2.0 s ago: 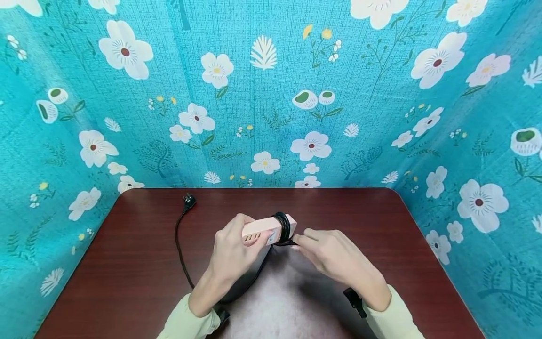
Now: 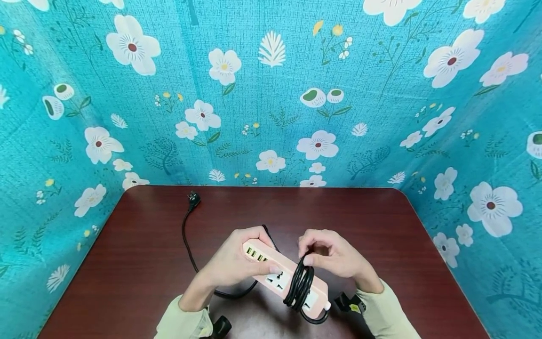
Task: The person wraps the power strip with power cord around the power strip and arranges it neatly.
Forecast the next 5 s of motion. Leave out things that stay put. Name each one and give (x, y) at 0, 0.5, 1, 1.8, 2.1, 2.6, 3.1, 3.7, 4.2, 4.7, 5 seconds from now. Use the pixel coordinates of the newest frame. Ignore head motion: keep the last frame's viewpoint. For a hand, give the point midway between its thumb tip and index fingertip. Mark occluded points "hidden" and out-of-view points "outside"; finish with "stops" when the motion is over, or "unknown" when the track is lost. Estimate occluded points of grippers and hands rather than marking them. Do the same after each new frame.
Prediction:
pink power strip with black cord: (285, 278) (292, 275) (289, 246) (281, 221) (277, 216) (272, 214) (268, 215) (265, 207) (247, 200) (246, 210) (248, 212)
left hand: (279, 263) (284, 257) (281, 232) (272, 213) (268, 210) (263, 209) (260, 211) (256, 207) (241, 202) (241, 206) (244, 209)

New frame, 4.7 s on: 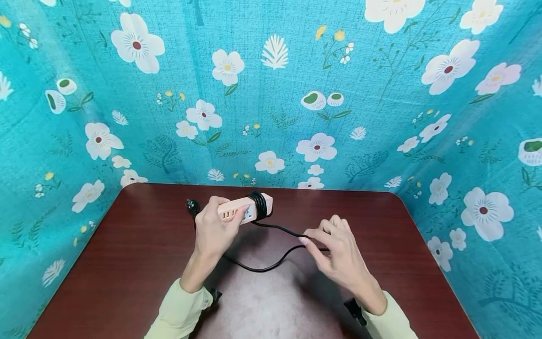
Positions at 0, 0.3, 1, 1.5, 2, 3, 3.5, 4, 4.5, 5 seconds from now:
pink power strip with black cord: (246, 209) (248, 212) (257, 232) (271, 263) (276, 272) (285, 264) (286, 253) (283, 243) (281, 228) (277, 220)
left hand: (241, 206) (243, 208) (254, 226) (267, 252) (271, 259) (276, 246) (276, 237) (274, 229) (273, 218) (269, 212)

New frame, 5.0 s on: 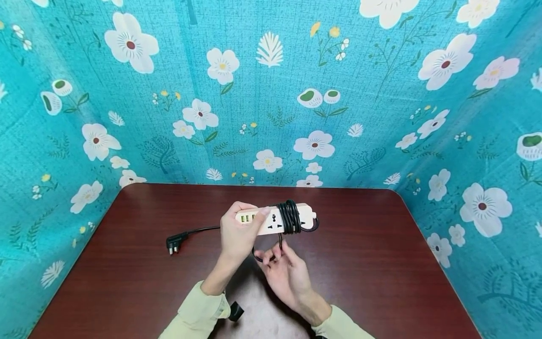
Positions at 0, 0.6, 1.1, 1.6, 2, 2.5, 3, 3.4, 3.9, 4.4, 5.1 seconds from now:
pink power strip with black cord: (274, 218) (259, 205) (255, 205) (261, 209) (266, 228) (267, 237) (263, 246) (266, 257) (268, 270) (273, 277) (282, 269)
left hand: (266, 211) (250, 199) (247, 199) (254, 206) (263, 222) (265, 230) (261, 239) (262, 247) (267, 261) (271, 264) (274, 249)
right hand: (286, 249) (279, 240) (276, 244) (282, 241) (288, 242) (294, 250) (309, 260) (304, 253) (297, 255) (298, 254) (293, 251)

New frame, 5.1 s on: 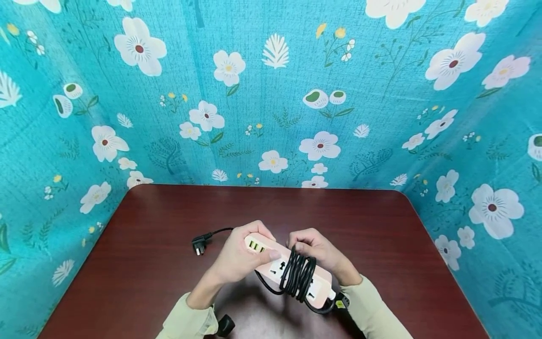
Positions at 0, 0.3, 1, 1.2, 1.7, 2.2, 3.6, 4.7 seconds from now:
pink power strip with black cord: (288, 269) (288, 257) (261, 212) (260, 212) (238, 203) (243, 200) (267, 228) (276, 279)
left hand: (280, 250) (279, 240) (250, 207) (245, 205) (227, 199) (229, 196) (260, 219) (272, 264)

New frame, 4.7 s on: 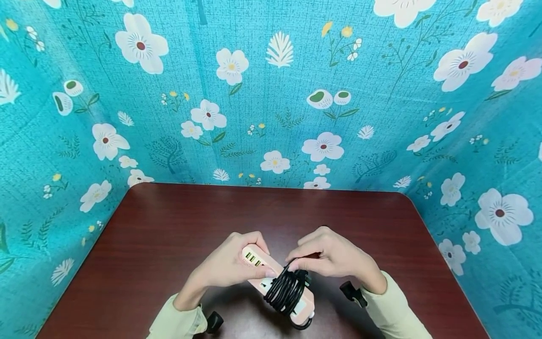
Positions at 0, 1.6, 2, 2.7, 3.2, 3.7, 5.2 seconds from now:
pink power strip with black cord: (278, 283) (294, 252) (292, 236) (273, 212) (271, 213) (262, 211) (284, 255)
left hand: (274, 268) (281, 235) (278, 223) (262, 203) (262, 205) (256, 207) (279, 244)
right hand: (293, 269) (319, 245) (292, 248) (277, 261) (279, 264) (301, 266) (310, 246)

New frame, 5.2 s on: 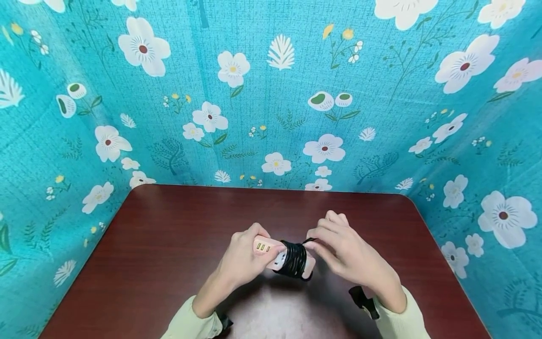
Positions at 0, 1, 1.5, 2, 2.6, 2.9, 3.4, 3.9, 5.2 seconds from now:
pink power strip with black cord: (285, 257) (294, 285) (294, 273) (285, 240) (270, 218) (269, 217) (277, 231) (285, 252) (283, 255)
left hand: (280, 246) (288, 267) (283, 251) (272, 227) (260, 210) (260, 212) (271, 230) (287, 251) (280, 258)
right hand: (311, 248) (309, 250) (297, 245) (280, 264) (271, 271) (276, 271) (288, 264) (301, 259) (285, 255)

